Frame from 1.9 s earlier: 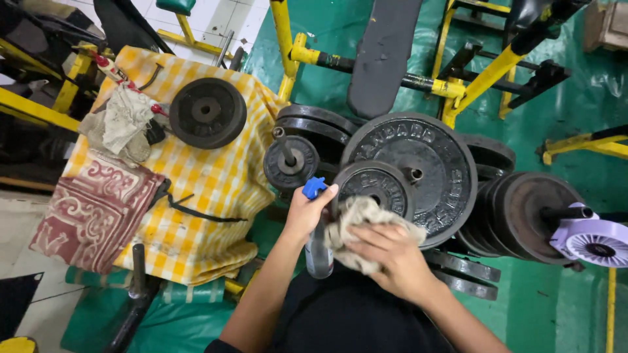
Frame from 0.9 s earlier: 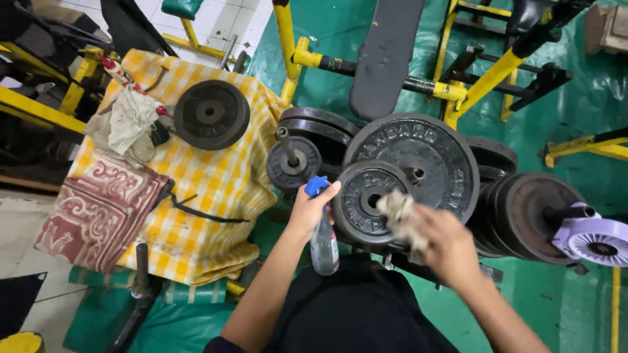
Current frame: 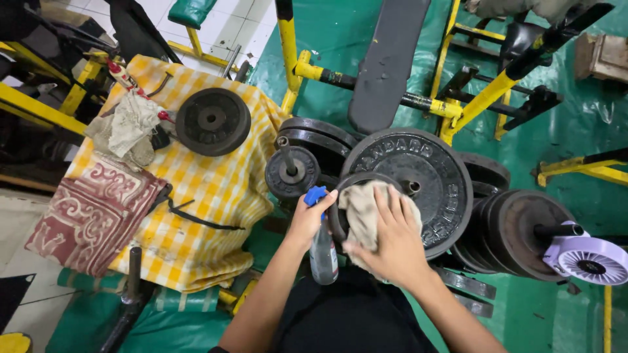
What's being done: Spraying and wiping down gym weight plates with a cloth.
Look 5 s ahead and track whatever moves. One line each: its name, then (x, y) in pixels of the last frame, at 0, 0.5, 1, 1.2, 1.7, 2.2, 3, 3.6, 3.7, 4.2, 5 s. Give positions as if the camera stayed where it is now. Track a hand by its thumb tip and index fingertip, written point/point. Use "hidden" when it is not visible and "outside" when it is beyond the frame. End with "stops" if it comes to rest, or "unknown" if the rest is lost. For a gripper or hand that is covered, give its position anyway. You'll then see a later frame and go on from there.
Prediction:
clear spray bottle with blue nozzle: (322, 240) (320, 242) (318, 240) (321, 242) (314, 240) (307, 210) (330, 239) (325, 245) (319, 246) (289, 217) (314, 232)
beige wiping cloth: (375, 218) (394, 238) (351, 244) (388, 247) (359, 257) (348, 246) (368, 213) (377, 250) (378, 254) (380, 253) (375, 219)
left hand: (335, 193)/(333, 204) (331, 193)/(329, 203) (329, 193)/(326, 196) (330, 193)/(326, 199) (326, 195)/(321, 198) (324, 195)/(320, 198) (339, 208)/(339, 197) (337, 200)/(334, 206) (340, 201)/(329, 206) (377, 191)/(348, 200) (341, 191)/(342, 201)
right hand: (345, 248)/(365, 192) (389, 270)/(385, 226) (348, 281)/(336, 243) (399, 271)/(386, 233) (363, 287)/(349, 246) (356, 275)/(323, 234) (340, 209)/(348, 166) (384, 274)/(359, 242) (391, 279)/(363, 246) (394, 272)/(372, 242) (354, 229)/(369, 193)

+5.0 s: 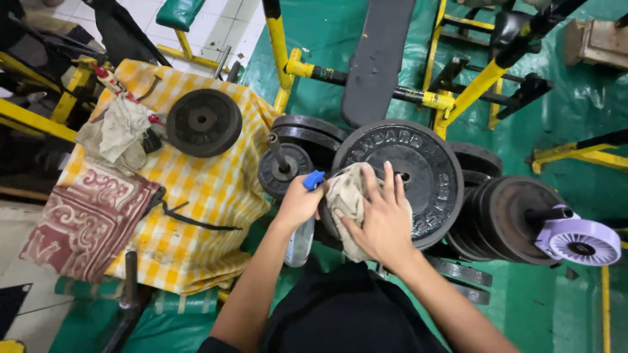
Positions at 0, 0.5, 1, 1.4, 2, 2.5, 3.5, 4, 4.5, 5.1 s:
clear spray bottle with blue nozzle: (302, 224) (304, 223) (303, 225) (307, 226) (307, 224) (307, 223) (314, 231) (333, 210) (333, 224) (324, 237)
beige wiping cloth: (361, 209) (355, 244) (363, 215) (377, 234) (381, 222) (373, 217) (392, 221) (426, 198) (419, 198) (410, 214)
small black weight plate: (359, 208) (363, 206) (362, 205) (363, 209) (363, 206) (362, 206) (369, 205) (382, 194) (381, 196) (370, 214)
left hand: (329, 182)/(330, 192) (335, 183)/(328, 194) (332, 182)/(329, 193) (338, 186)/(334, 198) (336, 182)/(329, 196) (337, 181)/(331, 194) (341, 183)/(335, 201) (370, 203)/(358, 186) (367, 212)/(353, 199) (360, 229)/(349, 214)
right hand: (341, 220)/(356, 183) (355, 279)/(344, 232) (331, 225)/(346, 188) (365, 252)/(366, 211) (376, 224)/(380, 195) (345, 227)/(361, 207) (383, 251)/(388, 211) (414, 210)/(414, 184) (419, 205)/(417, 178) (393, 219)/(405, 194)

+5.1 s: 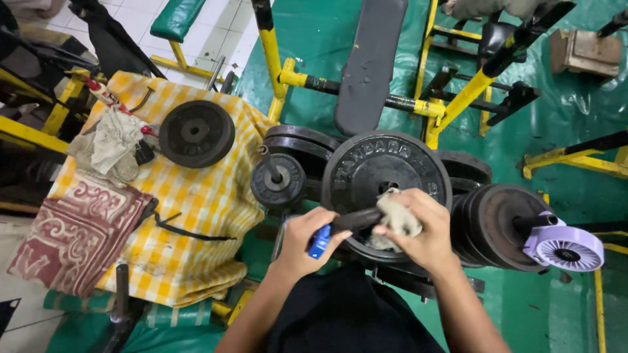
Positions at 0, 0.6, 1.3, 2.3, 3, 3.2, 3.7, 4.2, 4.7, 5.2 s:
clear spray bottle with blue nozzle: (312, 243) (285, 237) (308, 235) (326, 233) (314, 238) (314, 249) stops
beige wiping cloth: (396, 220) (401, 222) (381, 218) (418, 210) (391, 213) (383, 210) (385, 207) (436, 192) (363, 217) (411, 178)
small black weight plate: (357, 221) (366, 224) (356, 230) (370, 219) (367, 203) (361, 206) (355, 206) stops
left hand: (348, 235)/(336, 220) (378, 272)/(341, 230) (365, 241)/(346, 222) (365, 235)/(357, 212) (346, 211)/(333, 207) (338, 211)/(330, 212) (331, 214)/(322, 215) (329, 213)/(322, 215) (310, 204)/(315, 204) (317, 199)/(322, 212)
right hand: (380, 225)/(391, 200) (376, 234)/(393, 207) (361, 237)/(365, 206) (405, 197)/(406, 199) (400, 187)/(402, 178) (387, 181)/(395, 179) (385, 178)/(398, 191) (457, 177)/(439, 180) (328, 233)/(330, 208) (412, 184)/(428, 154)

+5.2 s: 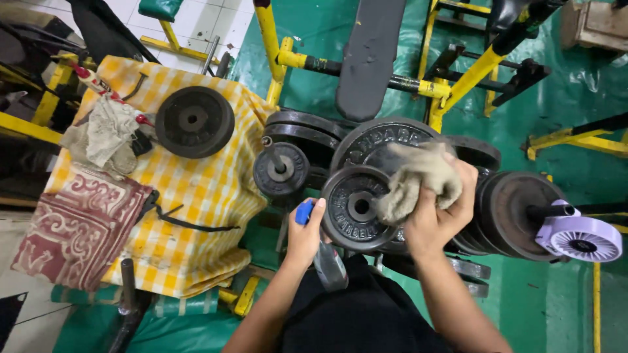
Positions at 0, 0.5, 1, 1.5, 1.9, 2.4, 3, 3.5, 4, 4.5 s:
clear spray bottle with blue nozzle: (324, 251) (314, 253) (296, 244) (303, 256) (299, 256) (291, 242) (307, 241) (310, 240) stops
beige wiping cloth: (420, 180) (369, 215) (386, 223) (387, 221) (389, 223) (387, 224) (346, 197) (344, 221) (341, 178) (371, 221)
left hand: (322, 200)/(328, 213) (327, 201)/(325, 217) (302, 197)/(307, 208) (257, 198)/(298, 197) (324, 212)/(331, 217) (340, 198)/(333, 205) (331, 206)/(331, 203) (332, 204)/(324, 210) stops
right hand: (421, 186)/(438, 155) (356, 260)/(369, 216) (361, 259)/(392, 217) (359, 254)/(395, 213) (358, 256)/(400, 213) (356, 257)/(399, 216) (348, 215)/(343, 193) (348, 243)/(341, 224) (336, 180)/(335, 164) (374, 241)/(367, 224)

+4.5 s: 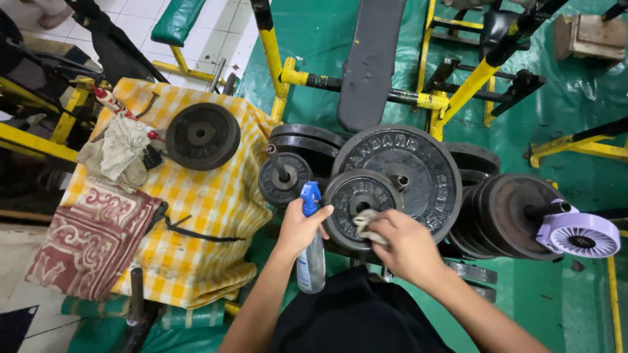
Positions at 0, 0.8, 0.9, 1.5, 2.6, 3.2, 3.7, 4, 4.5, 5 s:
beige wiping cloth: (371, 226) (363, 174) (339, 174) (353, 178) (385, 208) (386, 203) (341, 203) (373, 223) (341, 221) (335, 206)
left hand: (331, 208)/(324, 213) (331, 205)/(322, 209) (331, 205)/(320, 209) (331, 207)/(323, 211) (332, 206)/(323, 209) (330, 204)/(324, 207) (328, 203)/(324, 207) (327, 201)/(320, 204) (322, 201)/(318, 205) (319, 202)/(314, 205)
right hand: (374, 246)/(367, 229) (365, 187)/(362, 170) (346, 180)/(346, 170) (355, 206)/(356, 179) (391, 229)/(389, 210) (384, 229)/(387, 218) (337, 208)/(333, 188) (376, 240)/(374, 223) (342, 240)/(335, 223) (336, 215)/(336, 200)

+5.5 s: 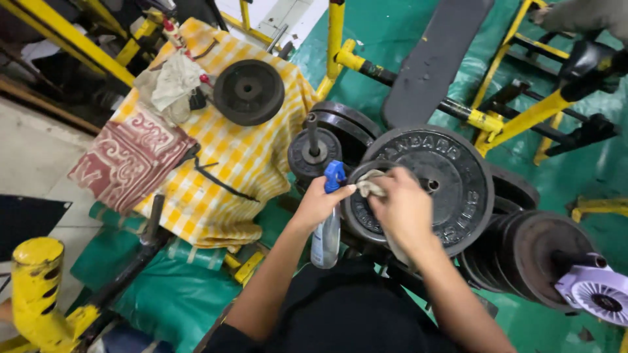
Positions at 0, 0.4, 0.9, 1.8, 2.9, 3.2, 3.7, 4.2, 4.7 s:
clear spray bottle with blue nozzle: (328, 219) (327, 219) (331, 221) (324, 229) (251, 184) (225, 154) (243, 174) (245, 180) (242, 181)
beige wiping cloth: (375, 190) (406, 222) (382, 233) (419, 180) stops
small black weight plate: (384, 201) (382, 200) (383, 201) (375, 202) (300, 132) (266, 104) (280, 134) (287, 152) (283, 148)
left hand: (353, 189)/(347, 192) (353, 190)/(344, 194) (353, 189)/(344, 193) (347, 190)/(342, 192) (264, 143)/(257, 147) (236, 112)/(230, 124) (255, 141)/(248, 145) (265, 152)/(254, 147) (266, 155)/(258, 153)
right hand: (375, 199)/(375, 182) (406, 237)/(405, 218) (394, 258)/(380, 237) (372, 249)/(370, 203) (329, 103)/(337, 109) (287, 77)/(300, 86) (291, 112)/(300, 119) (298, 136)/(318, 153) (304, 117)/(311, 116)

